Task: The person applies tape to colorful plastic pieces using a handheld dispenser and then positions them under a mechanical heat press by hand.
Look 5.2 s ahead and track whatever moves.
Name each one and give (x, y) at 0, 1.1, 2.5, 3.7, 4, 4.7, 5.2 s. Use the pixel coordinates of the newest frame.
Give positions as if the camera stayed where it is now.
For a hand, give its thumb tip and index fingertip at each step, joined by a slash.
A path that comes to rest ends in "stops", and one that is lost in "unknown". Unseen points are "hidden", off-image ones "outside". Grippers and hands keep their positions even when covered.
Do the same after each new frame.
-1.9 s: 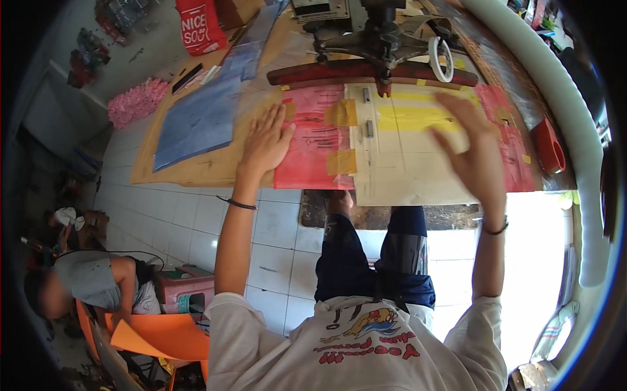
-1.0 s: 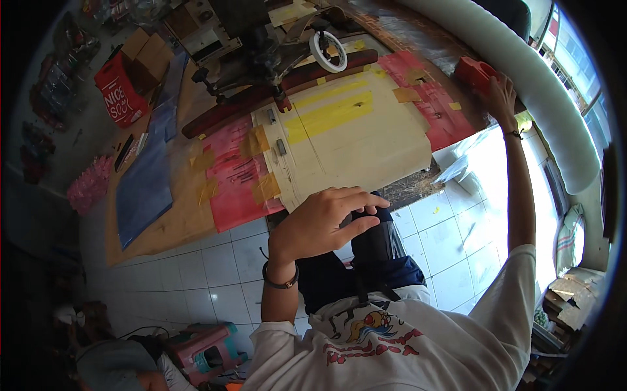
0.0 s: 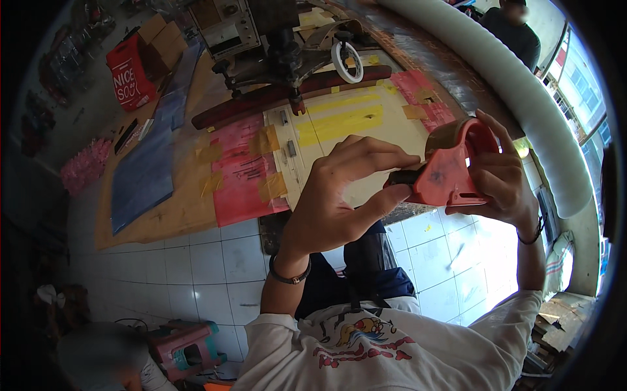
red tape dispenser: (449, 168) (277, 21) (483, 105) stops
piece of brown tape: hidden (153, 141) (461, 125) (478, 133) (473, 120) (429, 125) (469, 121)
red plastic sheet: (423, 100) (423, 100) (423, 100) (452, 117) (448, 118) (436, 94) (452, 104)
left hand: (404, 197)/(409, 162) (124, 192)/(130, 167) (464, 112)/(455, 113) (452, 117)/(446, 96) (448, 112)/(439, 91) (421, 101)/(427, 83) (412, 80)/(423, 64)
right hand: (447, 204)/(475, 189) (345, 149)/(354, 91) (468, 124)/(467, 129) (476, 160)/(486, 136) (458, 155)/(479, 128) (424, 153)/(438, 127) (453, 147)/(478, 128)

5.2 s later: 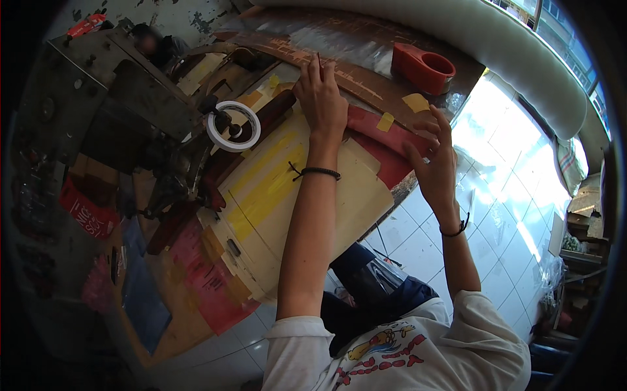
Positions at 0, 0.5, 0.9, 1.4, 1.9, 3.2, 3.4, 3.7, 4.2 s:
piece of brown tape: (415, 103) (414, 99) (415, 99) (408, 93) (401, 73) (454, 76) (459, 86) (466, 88) (420, 78)
left hand: (327, 85)/(329, 60) (348, 89)/(337, 82) (348, 91)/(341, 90) (377, 97)/(368, 88) (368, 77)/(362, 64) (365, 87)/(360, 86) (363, 89)/(358, 80) (370, 125)/(372, 108) (375, 109)/(369, 102)
right hand: (410, 143)/(431, 106) (410, 141)/(433, 105) (421, 140)/(432, 104) (414, 134)/(425, 99) (386, 142)/(406, 88) (414, 133)/(456, 94) (421, 131)/(458, 97) (423, 128)/(459, 96) (403, 136)/(430, 93)

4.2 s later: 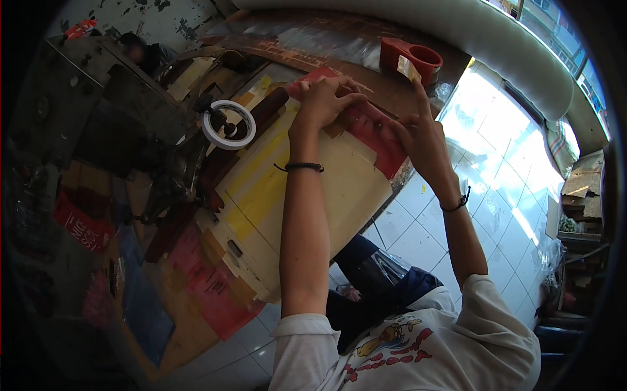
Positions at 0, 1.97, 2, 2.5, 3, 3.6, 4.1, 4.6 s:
piece of brown tape: (408, 68) (303, 38) (301, 40) (316, 41) (302, 46) hidden hidden hidden
left hand: (366, 102)/(359, 95) (329, 90)/(309, 75) (328, 90)/(309, 75) (333, 88)/(315, 74) (325, 93)/(301, 78) (333, 89)/(311, 77) (326, 89)/(302, 73) (324, 89)/(318, 80)
right hand: (395, 126)/(418, 83) (315, 73)/(308, 39) (314, 72)/(307, 37) (321, 71)/(316, 38) (314, 76)/(310, 42) (321, 78)/(314, 48) (324, 86)/(318, 61) (328, 83)/(318, 48)

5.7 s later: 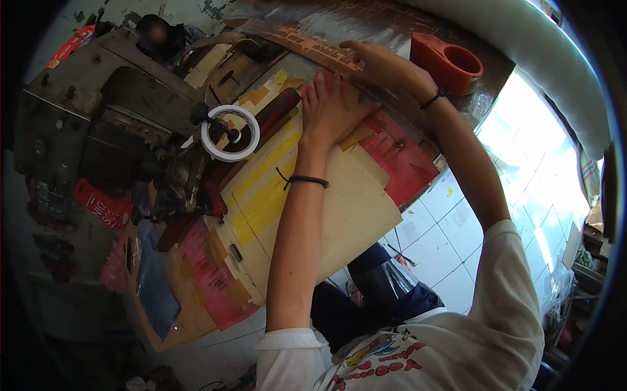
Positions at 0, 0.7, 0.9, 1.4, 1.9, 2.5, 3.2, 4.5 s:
piece of brown tape: hidden (360, 95) (355, 99) (353, 101) (354, 100) (351, 96) (353, 100) (366, 108)
red plastic sheet: (384, 135) (384, 133) (386, 133) (387, 134) (390, 136) (389, 132) (390, 136) (392, 148)
left hand: (379, 108)/(339, 68) (369, 118)/(342, 81) (373, 117)/(340, 80) (376, 124)/(330, 72) (378, 121)/(341, 81) (377, 121)/(336, 80) (378, 121)/(340, 82) (375, 119)/(363, 85)
right hand: (350, 74)/(341, 42) (370, 90)/(373, 87) (365, 90)/(370, 89) (365, 92)/(369, 91) (365, 90)/(371, 91) (360, 91)/(368, 86) (367, 90)/(374, 88) (387, 115)/(373, 96)

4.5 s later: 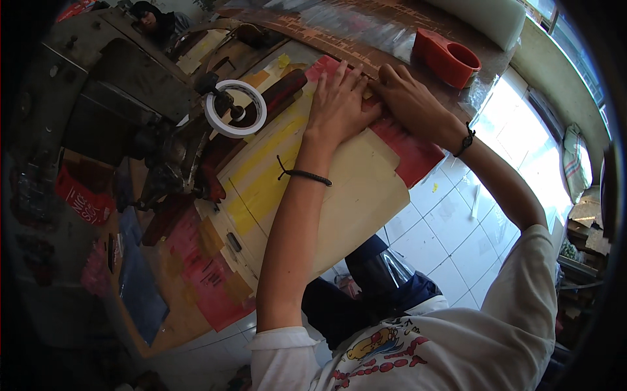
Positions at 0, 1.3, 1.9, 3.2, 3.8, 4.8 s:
red plastic sheet: (394, 135) (396, 138) (392, 130) (376, 117) (365, 121) (365, 121)
left hand: (378, 106)/(366, 73) (380, 101)/(349, 74) (366, 85)/(346, 68) (437, 151)/(431, 117) (278, 282)/(241, 265) (243, 271)/(220, 247)
right hand: (390, 103)/(376, 84) (384, 95)/(372, 77) (375, 91)/(363, 76) (443, 97)/(434, 85) (411, 152)/(412, 122) (335, 189)/(325, 156)

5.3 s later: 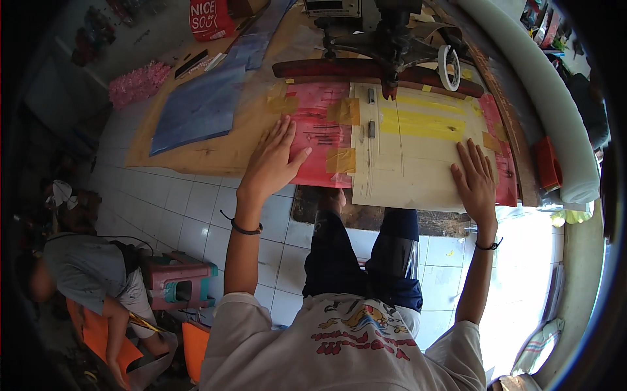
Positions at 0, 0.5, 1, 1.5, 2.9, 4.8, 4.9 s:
red tape dispenser: (546, 162) (549, 157) (549, 150) (492, 185) (475, 205) (303, 93) (297, 93)
strip of brown tape: hidden hidden hidden (468, 148) (421, 153) hidden hidden
left hand: (304, 144)/(290, 115) (305, 121)/(284, 96) (353, 197)/(338, 153) (456, 171)/(447, 104) (392, 119)/(387, 115) (248, 116)/(250, 117) (247, 117)/(249, 117)
right hand: (455, 166)/(462, 145) (543, 166)/(555, 157) (544, 160)/(558, 155) (487, 238)/(510, 211) (478, 249)/(502, 244) (300, 139)/(317, 130) (297, 138)/(314, 130)

